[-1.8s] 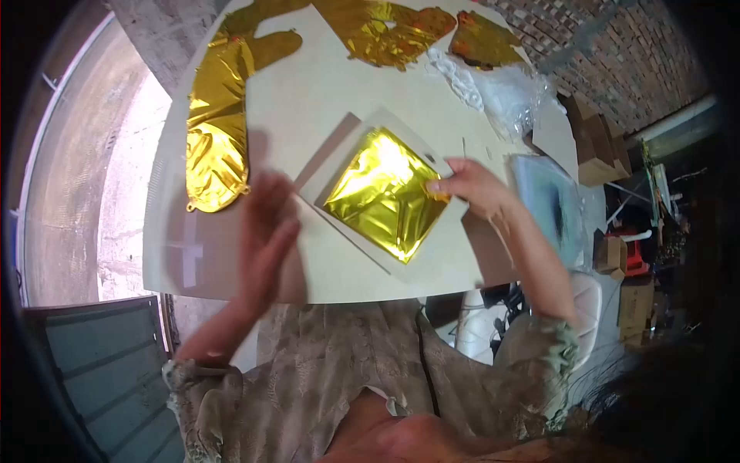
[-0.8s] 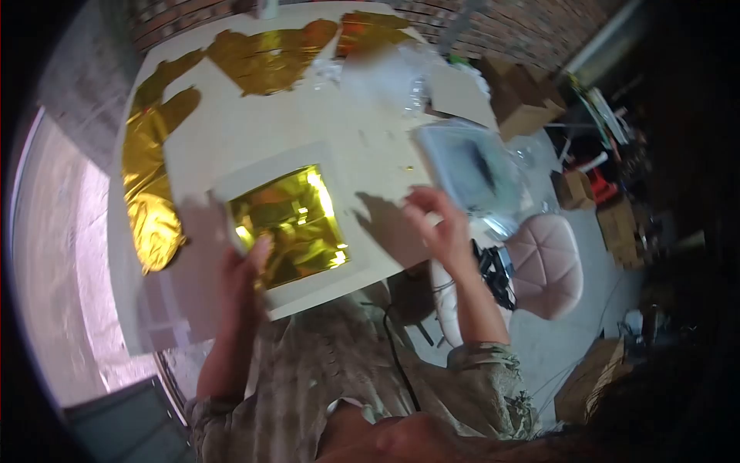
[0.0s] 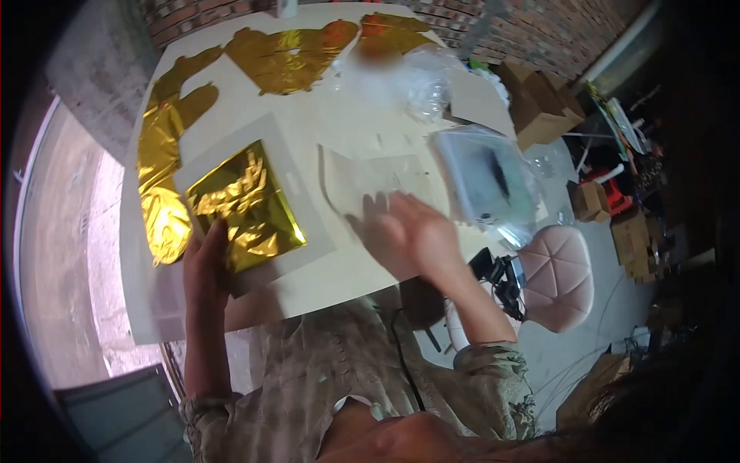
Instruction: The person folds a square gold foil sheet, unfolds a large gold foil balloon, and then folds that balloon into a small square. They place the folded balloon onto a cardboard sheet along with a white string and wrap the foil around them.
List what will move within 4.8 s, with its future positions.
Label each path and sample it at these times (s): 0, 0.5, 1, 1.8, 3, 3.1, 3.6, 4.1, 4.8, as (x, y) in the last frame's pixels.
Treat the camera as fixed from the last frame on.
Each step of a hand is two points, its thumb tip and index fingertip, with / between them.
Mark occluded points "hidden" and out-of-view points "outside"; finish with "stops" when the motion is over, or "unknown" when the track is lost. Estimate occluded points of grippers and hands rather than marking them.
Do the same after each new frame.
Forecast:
folded gold foil on cardboard sheet: (245, 207) (263, 189) (276, 187) (265, 178) (272, 208) (273, 208) (284, 214) (301, 217) (310, 216)
clear plastic bag: (379, 188) (368, 197) (381, 212) (373, 219) (358, 215) (359, 215) (362, 226) (369, 232) (369, 238)
left hand: (216, 225)/(221, 214) (242, 192)/(245, 184) (254, 189)/(258, 182) (243, 182)/(245, 177) (254, 203)/(254, 201) (255, 203)/(256, 202) (270, 207)/(270, 204) (286, 210)/(282, 209) (293, 208)/(282, 202)
right hand: (387, 222)/(395, 197) (357, 231)/(336, 220) (360, 236)/(341, 229) (360, 230)/(337, 227) (330, 209)/(324, 205) (327, 202)/(325, 199) (335, 198)/(326, 195) (342, 208)/(334, 201) (351, 233)/(344, 223)

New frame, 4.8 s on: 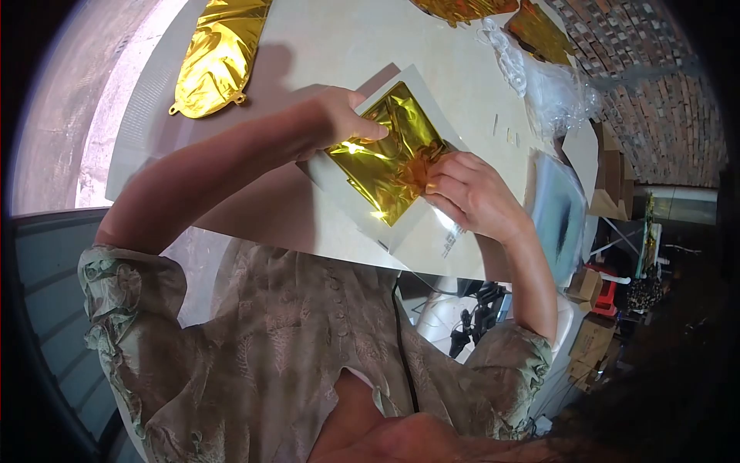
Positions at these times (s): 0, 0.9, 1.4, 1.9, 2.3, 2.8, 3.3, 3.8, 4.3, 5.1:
folded gold foil on cardboard sheet: (391, 152) (407, 166) (402, 154) (409, 156) (414, 161) (412, 168) (412, 159) (389, 194) (393, 200) (404, 179)
clear plastic bag: (447, 220) (451, 213) (459, 207) (466, 202) (466, 207) (451, 196) (429, 170) (394, 191) (400, 194) (408, 175)
left hand: (382, 134)/(364, 117) (401, 152)/(378, 127) (395, 140)/(388, 136) (406, 142)/(396, 140) (412, 144)/(406, 143) (409, 156)/(398, 154) (403, 147)/(398, 153) (356, 210)/(370, 212) (349, 295)/(353, 274) (353, 280)/(368, 261)
right hand: (431, 201)/(432, 187) (414, 212)/(413, 198) unknown

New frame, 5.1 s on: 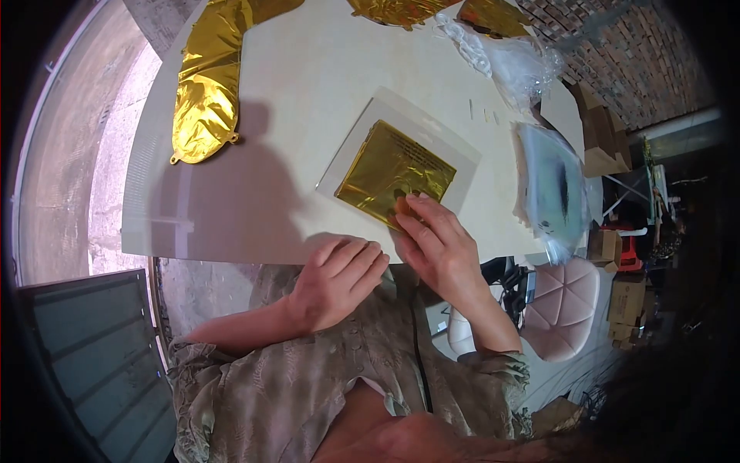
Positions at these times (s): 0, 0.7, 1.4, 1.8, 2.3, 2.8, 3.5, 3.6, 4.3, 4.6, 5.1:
folded gold foil on cardboard sheet: (395, 176) (395, 226) (396, 220) (393, 213) (400, 208) (405, 203) (409, 192) stops
clear plastic bag: (399, 171) (398, 214) (399, 210) (395, 204) (402, 200) (407, 196) (411, 188) stops
left hand: (371, 280)/(380, 259) (334, 286)/(324, 248) (339, 264)/(324, 255) (332, 264)/(318, 260) (360, 288)/(374, 271) (363, 280)/(377, 259) (368, 273)/(378, 259) (370, 278)/(379, 261) (359, 251)/(360, 214) (367, 247)/(369, 211) (396, 248)/(411, 217)
right hand: (405, 241)/(403, 219) (420, 285)/(421, 274) (397, 273)/(398, 260) (400, 266)/(395, 255) (406, 261)/(401, 252) (400, 259)/(401, 247) (417, 265)/(410, 247) (435, 258)/(431, 243) (515, 87)/(515, 84) (540, 84)/(543, 89) (459, 282)/(461, 274)

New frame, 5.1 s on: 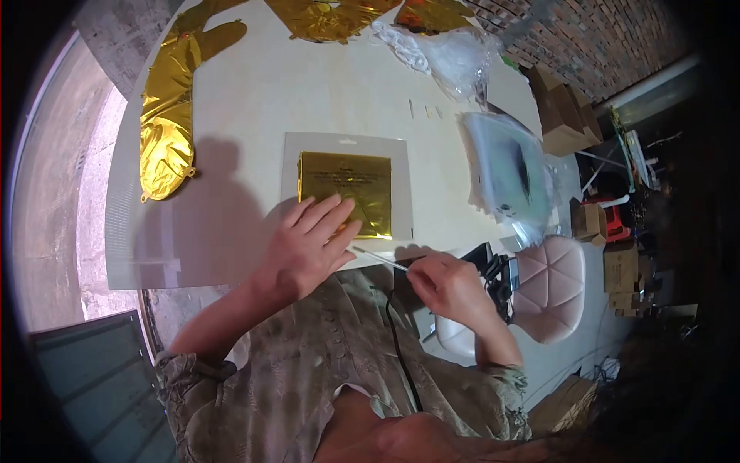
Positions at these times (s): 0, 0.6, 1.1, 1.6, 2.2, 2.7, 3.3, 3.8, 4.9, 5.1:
thin white straw: (380, 258) (409, 251) (398, 231) (401, 214) (407, 187) (406, 185) (412, 212) stops
left hand: (346, 253)/(353, 221) (371, 235)/(376, 222) (374, 239)/(373, 225) (379, 224)/(395, 194) (387, 211)/(400, 181) (379, 209)/(402, 182) (380, 215)/(400, 188) (380, 220)/(403, 189) stops
right hand: (417, 278)/(417, 270) (424, 275)/(430, 273) (405, 237)/(417, 242) (407, 256)/(407, 244) (411, 239)/(408, 230) (396, 245)/(393, 235) (388, 251)/(386, 243) (387, 255)/(386, 249) (383, 273)/(383, 266) (385, 274)/(382, 262)

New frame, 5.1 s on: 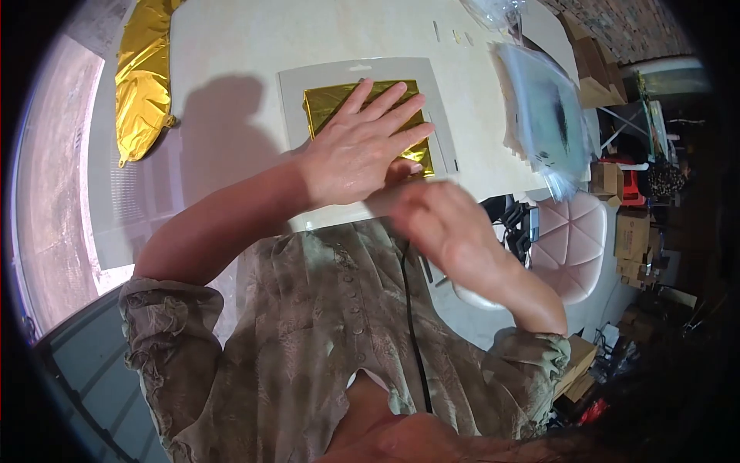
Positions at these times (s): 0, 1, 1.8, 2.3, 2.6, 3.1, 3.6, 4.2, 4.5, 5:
folded gold foil on cardboard sheet: (369, 131) (369, 131) (369, 131) (369, 131) (370, 159) (363, 160) (358, 154) (356, 188) (647, 220) hidden
clear plastic bag: (370, 131) (370, 131) (370, 131) (370, 131) (370, 155) (361, 152) (357, 146) (357, 176) (642, 225) hidden
thin white straw: (442, 148) (442, 148) (442, 148) (442, 148) (437, 161) (438, 163) (433, 158) (437, 202) hidden hidden
thin adhesive backing strip: (347, 217) (344, 217) (372, 290) hidden hidden hidden hidden hidden hidden hidden
left hand: (403, 161)/(427, 126) (399, 157)/(427, 124) (415, 164)/(428, 122) (412, 178)/(435, 131) (395, 170)/(413, 112) (322, 229)/(315, 223) (331, 232)/(341, 204) (309, 249)/(323, 235) (216, 210)/(226, 187) (220, 200)/(218, 181)
right hand: (408, 229)/(405, 215) (400, 207)/(399, 199) (406, 300)/(410, 294) (457, 229)/(480, 199) (433, 213)/(430, 200) (440, 208)/(438, 198) (433, 193)/(458, 186) (442, 231)/(435, 233) (587, 244)/(581, 242) (502, 161)/(504, 159)

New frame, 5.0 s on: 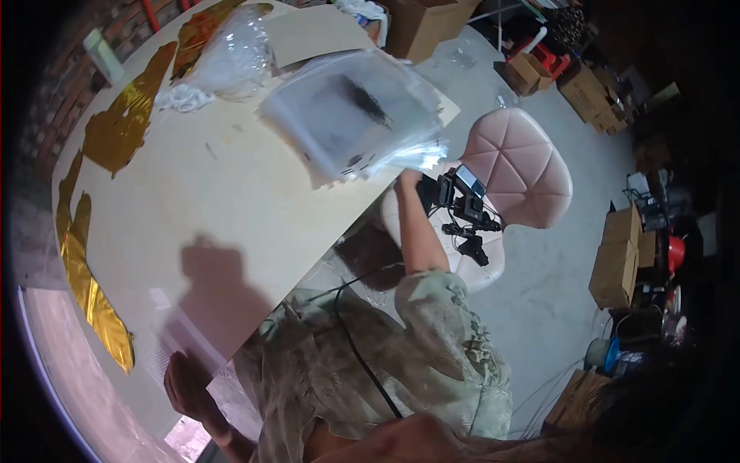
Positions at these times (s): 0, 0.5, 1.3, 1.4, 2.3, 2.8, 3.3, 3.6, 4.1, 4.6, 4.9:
gold foil letter A balloon: (125, 116) (125, 116) (125, 116) (125, 116) (116, 127) (95, 75) (97, 36) (76, 86) (152, 238) (168, 252) (168, 248)
left hand: (182, 366)/(173, 356) (246, 368)/(241, 354) (263, 351)/(263, 339) (248, 374)/(241, 364) (90, 216)/(90, 204) (119, 163)/(117, 169) (87, 127)/(93, 138) (74, 136)/(95, 121) (109, 224)/(111, 212) (146, 255)/(131, 221) (142, 257)/(125, 223)
right hand: (397, 157)/(399, 153) (396, 185)/(394, 178) (518, 151)/(510, 142) (439, 78)/(425, 56) (115, 137)/(121, 138) unknown

